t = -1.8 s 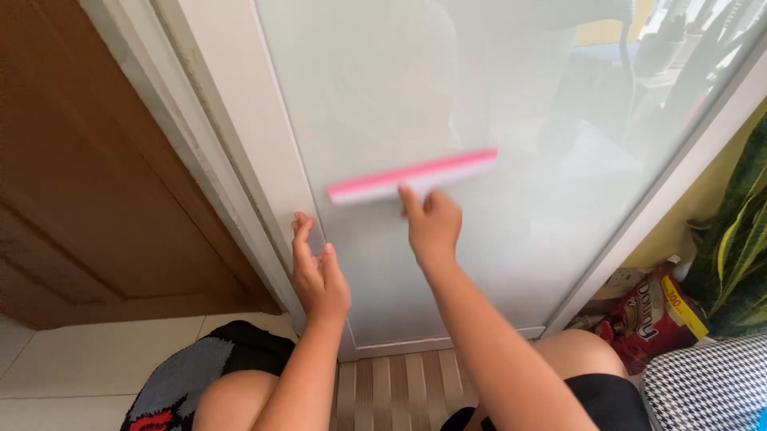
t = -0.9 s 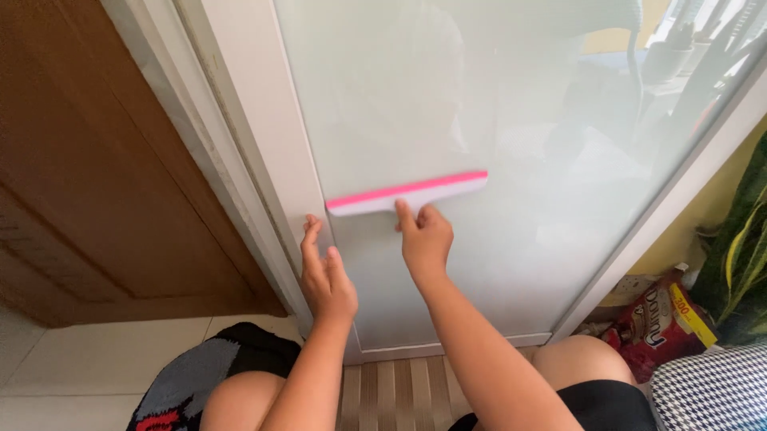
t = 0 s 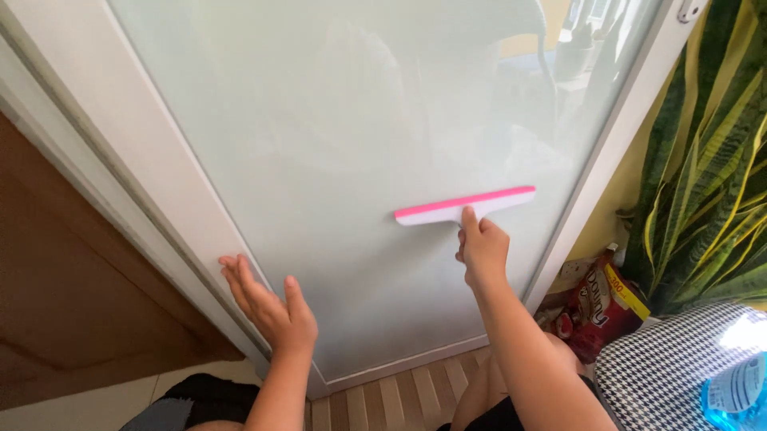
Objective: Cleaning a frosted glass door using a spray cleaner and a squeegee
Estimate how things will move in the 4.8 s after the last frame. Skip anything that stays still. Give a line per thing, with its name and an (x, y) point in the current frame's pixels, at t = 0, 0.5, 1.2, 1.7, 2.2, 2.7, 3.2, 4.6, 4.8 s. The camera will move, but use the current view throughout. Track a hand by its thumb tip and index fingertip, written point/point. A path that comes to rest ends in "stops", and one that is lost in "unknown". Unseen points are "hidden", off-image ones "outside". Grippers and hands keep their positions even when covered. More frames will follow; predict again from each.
pink and white squeegee: (466, 208) (525, 85) (525, 231) (483, 236) (569, 168) (604, 129) (481, 186) (538, 122) (632, 67)
right hand: (469, 211)/(461, 234) (535, 80)/(540, 120) (531, 227)/(569, 213) (482, 258)/(479, 230) (571, 183)/(578, 207) (598, 145)/(604, 164) (486, 205)/(499, 222) (537, 139)/(550, 155) (627, 87)/(626, 88)

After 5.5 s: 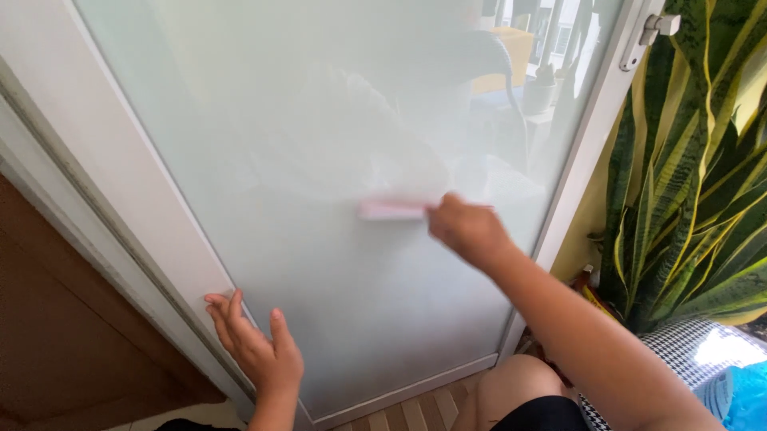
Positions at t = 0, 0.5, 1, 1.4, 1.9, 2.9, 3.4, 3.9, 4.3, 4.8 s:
pink and white squeegee: (422, 211) (480, 96) (399, 163) (405, 153) (441, 148) (351, 77) (363, 245) (334, 148) (351, 240) (367, 247)
left hand: (272, 310)/(236, 291) (266, 310)/(202, 297) (267, 311)/(218, 291) (267, 312)/(219, 292) (272, 311)/(222, 291) (266, 312)/(229, 290) (267, 311)/(231, 289) stops
right hand: (435, 220)/(444, 224) (485, 121)/(495, 121) (415, 177)/(417, 165) (413, 157)/(410, 144) (459, 163)/(459, 145) (385, 81)/(380, 81) (374, 253)/(379, 260) (340, 165)/(343, 172) (367, 248)/(363, 258) (376, 259)/(368, 254)

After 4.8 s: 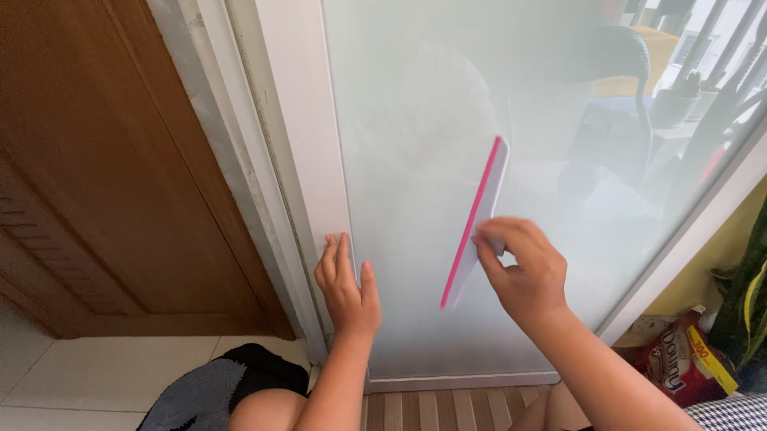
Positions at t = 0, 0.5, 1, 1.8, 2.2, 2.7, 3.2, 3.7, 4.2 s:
pink and white squeegee: (479, 223) (375, 133) (359, 128) (514, 114) (488, 229) (541, 167) (516, 267) (656, 253) (657, 243)
left hand: (364, 264)/(343, 237) (362, 263)/(342, 236) (365, 264)/(343, 237) (368, 265)/(344, 238) (368, 266)/(342, 237) (367, 264)/(320, 242) (354, 265)/(317, 242) (339, 263)/(300, 250) (353, 265)/(309, 250)
right hand: (485, 236)/(481, 229) (381, 151)/(392, 142) (368, 146)/(384, 143) (537, 114)/(527, 135) (496, 231)/(499, 246) (561, 167)/(554, 186) (529, 269)/(527, 280) (623, 278)/(638, 274) (644, 262)/(649, 272)

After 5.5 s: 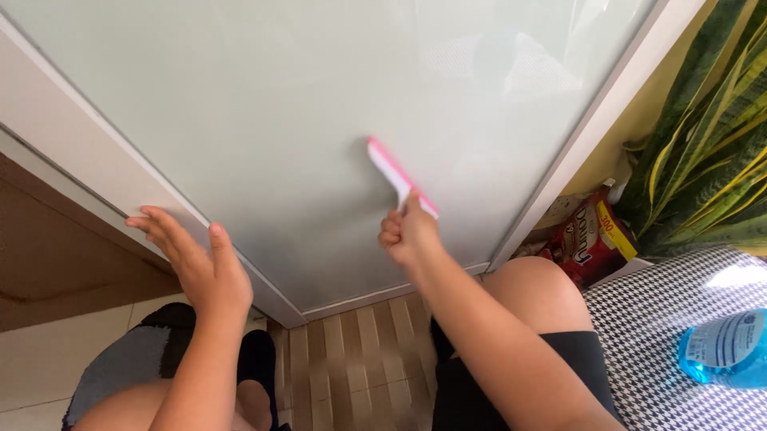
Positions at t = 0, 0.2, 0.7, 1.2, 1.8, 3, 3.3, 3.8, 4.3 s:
pink and white squeegee: (401, 181) (417, 165) (551, 146) (441, 178) (532, 162) (552, 160) (409, 199) (418, 150) (394, 208)
right hand: (416, 191)/(407, 210) (440, 177)/(432, 197) (538, 171)/(539, 175) (452, 195)/(438, 202) (532, 183)/(522, 194) (537, 185)/(539, 178) (410, 219)/(421, 222) (437, 151)/(428, 172) (400, 211)/(395, 231)

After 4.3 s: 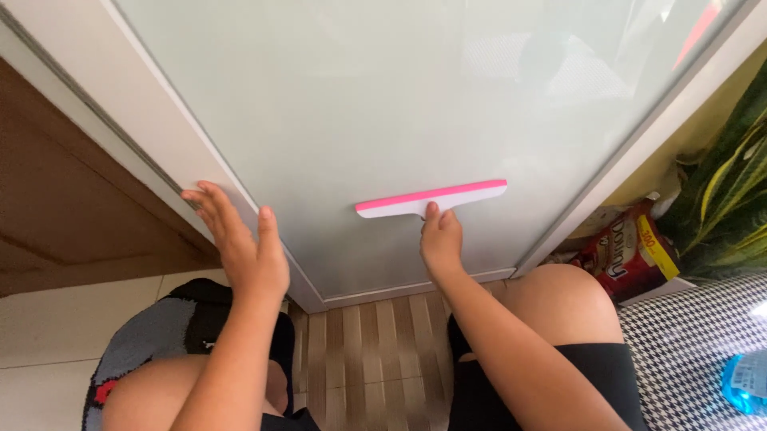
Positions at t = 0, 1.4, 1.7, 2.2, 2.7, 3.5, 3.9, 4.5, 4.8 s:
pink and white squeegee: (431, 201) (278, 194) (268, 184) (394, 181) (277, 199) (298, 176) (298, 151) (441, 147) (429, 186)
left hand: (264, 207)/(202, 181) (198, 213)/(208, 183) (203, 211)/(211, 183) (199, 212)/(206, 181) (191, 217)/(201, 180) (199, 215)/(205, 183) (200, 214)/(208, 181) (209, 216)/(212, 184) (210, 216)/(212, 185)
right hand: (437, 204)/(430, 224) (289, 217)/(313, 223) (277, 210)/(300, 217) (389, 201)/(410, 217) (285, 219)/(305, 224) (295, 204)/(320, 211) (295, 181)/(323, 193) (450, 148)/(432, 172) (432, 186)/(419, 210)

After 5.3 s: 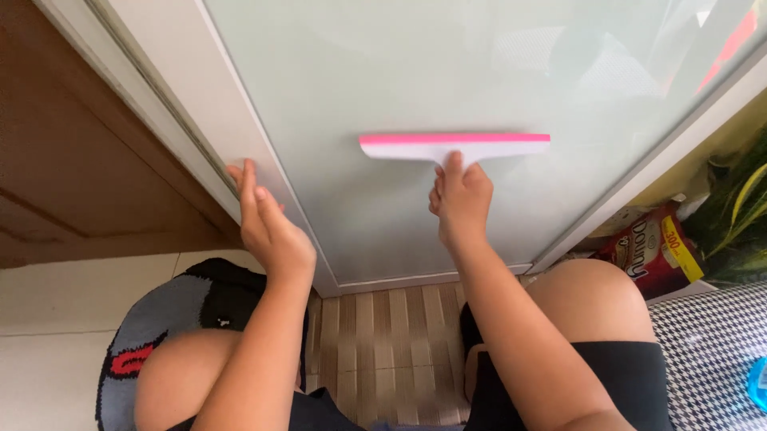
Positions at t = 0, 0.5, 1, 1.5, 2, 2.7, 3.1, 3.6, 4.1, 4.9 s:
pink and white squeegee: (454, 148) (417, 214) (397, 156) (390, 198) (304, 198) (371, 211) (316, 219) (396, 219) (327, 246) (365, 262)
left hand: (255, 192)/(244, 163) (256, 192)/(249, 164) (242, 190)/(246, 160) (221, 198)/(232, 164) (211, 206)/(240, 206) (229, 199)/(249, 215) (221, 194)/(253, 214) (223, 194)/(255, 216) (240, 183)/(254, 210) (242, 198)/(251, 220)
right hand: (458, 151)/(442, 172) (411, 217)/(407, 234) (384, 164)/(385, 184) (380, 212)/(389, 233) (313, 226)/(328, 228) (365, 232)/(384, 233) (322, 240)/(338, 243) (394, 242)/(407, 243) (340, 262)/(347, 262) (366, 276)/(376, 273)

